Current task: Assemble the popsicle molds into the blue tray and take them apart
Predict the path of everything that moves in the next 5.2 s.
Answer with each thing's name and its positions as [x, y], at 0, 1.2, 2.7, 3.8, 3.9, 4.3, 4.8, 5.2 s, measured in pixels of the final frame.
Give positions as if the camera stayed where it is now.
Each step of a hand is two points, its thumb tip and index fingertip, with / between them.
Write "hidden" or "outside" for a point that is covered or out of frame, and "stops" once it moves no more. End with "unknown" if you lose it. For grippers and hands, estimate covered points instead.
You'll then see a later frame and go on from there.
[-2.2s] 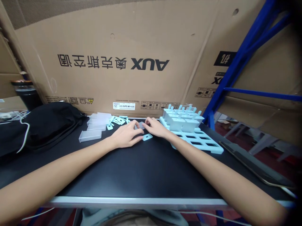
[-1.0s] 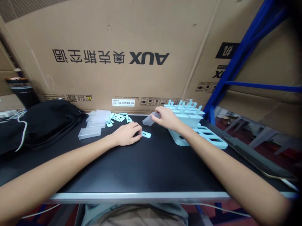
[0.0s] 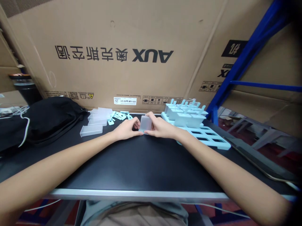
translucent popsicle mold cup: [146, 124] [144, 128] [143, 131] [143, 122] [144, 122] [149, 122] [152, 122] [151, 119]
light blue slotted mold lid: [144, 132] [146, 135] [144, 137] [143, 131] [144, 130] [148, 130] [151, 129] [143, 117]
light blue popsicle stick: hidden hidden hidden hidden hidden hidden [135, 121] [129, 112]
light blue slotted mold lid: hidden hidden hidden hidden hidden [139, 121] [139, 127] [139, 127]
left hand: [143, 134]/[139, 127] [145, 135]/[144, 130] [147, 134]/[146, 129] [142, 133]/[136, 127] [137, 128]/[133, 123] [135, 126]/[133, 126] [130, 125]/[134, 124] [132, 119]/[130, 114]
right hand: [146, 132]/[146, 120] [142, 121]/[140, 110] [115, 128]/[129, 129] [138, 122]/[143, 120] [138, 123]/[143, 119] [145, 126]/[148, 119] [149, 123]/[151, 117] [149, 117]/[155, 113]

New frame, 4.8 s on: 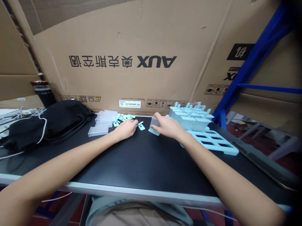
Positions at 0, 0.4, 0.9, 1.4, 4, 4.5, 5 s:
light blue slotted mold lid: [154, 132] [147, 120] [144, 120] [143, 121] hidden hidden hidden
light blue popsicle stick: [138, 124] [133, 115] [137, 118] [136, 117] hidden hidden hidden
left hand: [134, 127]/[137, 127] [135, 121]/[134, 117] [133, 110]/[130, 115] [134, 111]/[129, 116] [147, 138]/[147, 138] stops
right hand: [152, 126]/[154, 120] [152, 120]/[158, 116] [151, 122]/[152, 116] [151, 123]/[151, 117] unknown

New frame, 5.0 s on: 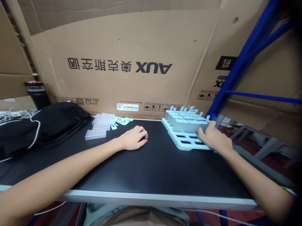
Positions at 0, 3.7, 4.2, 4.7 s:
left hand: [146, 140]/[146, 140] [177, 152]/[176, 154] [135, 134]/[139, 134] [134, 134]/[139, 137]

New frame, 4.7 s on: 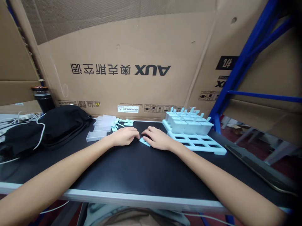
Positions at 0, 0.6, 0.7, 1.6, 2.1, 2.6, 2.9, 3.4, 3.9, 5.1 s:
translucent popsicle mold cup: [96, 136] [96, 136] [96, 136] [135, 137] [138, 136] [147, 130] [148, 134] [147, 134] [146, 136] [149, 132]
left hand: [133, 136]/[139, 139] [114, 113]/[110, 115] [108, 116]/[100, 118] [138, 137]/[139, 137] [137, 135]/[136, 131] [142, 138]/[140, 130] [143, 145]/[145, 136] [143, 145]/[144, 138] [143, 145]/[144, 138] [133, 141]/[140, 137]
right hand: [144, 137]/[142, 135] [146, 138]/[144, 136] [145, 138]/[143, 136] [143, 142]/[143, 140] [143, 140]/[143, 141] [145, 135]/[146, 120] [148, 139]/[143, 128] [147, 139]/[144, 130] [147, 142]/[140, 128] [149, 137]/[144, 123]

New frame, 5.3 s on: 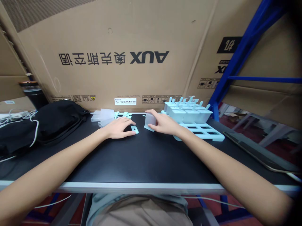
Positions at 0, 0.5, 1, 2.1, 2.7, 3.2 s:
translucent popsicle mold cup: [150, 121] [151, 120] [150, 121] [146, 123] [146, 125] [142, 128]
light blue slotted mold lid: [149, 129] [150, 128] [149, 129] [138, 120] [141, 118] [142, 119]
light blue popsicle stick: hidden hidden [118, 115] [127, 113] [136, 115] [141, 114]
left hand: [134, 131]/[135, 125] [119, 120]/[117, 121] [119, 119]/[118, 121] [133, 114]/[132, 115] [139, 123]/[134, 118] [140, 125]/[141, 119]
right hand: [150, 125]/[146, 113] [151, 125]/[148, 113] [150, 125]/[147, 113] [145, 125]/[148, 120] [144, 124]/[143, 111] [142, 127]/[142, 117]

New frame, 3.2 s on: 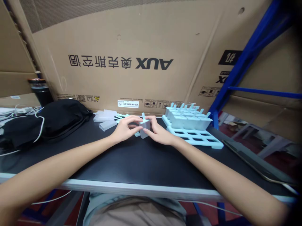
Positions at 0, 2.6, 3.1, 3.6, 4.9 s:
translucent popsicle mold cup: [144, 131] hidden hidden [214, 126] [212, 128]
light blue slotted mold lid: [144, 122] hidden hidden [216, 122] [215, 123]
light blue popsicle stick: [143, 117] hidden hidden [218, 118] [218, 118]
left hand: [142, 127]/[143, 122] [138, 134]/[138, 133] [137, 134]/[138, 132] [138, 134]/[136, 133] [116, 130]/[111, 122]

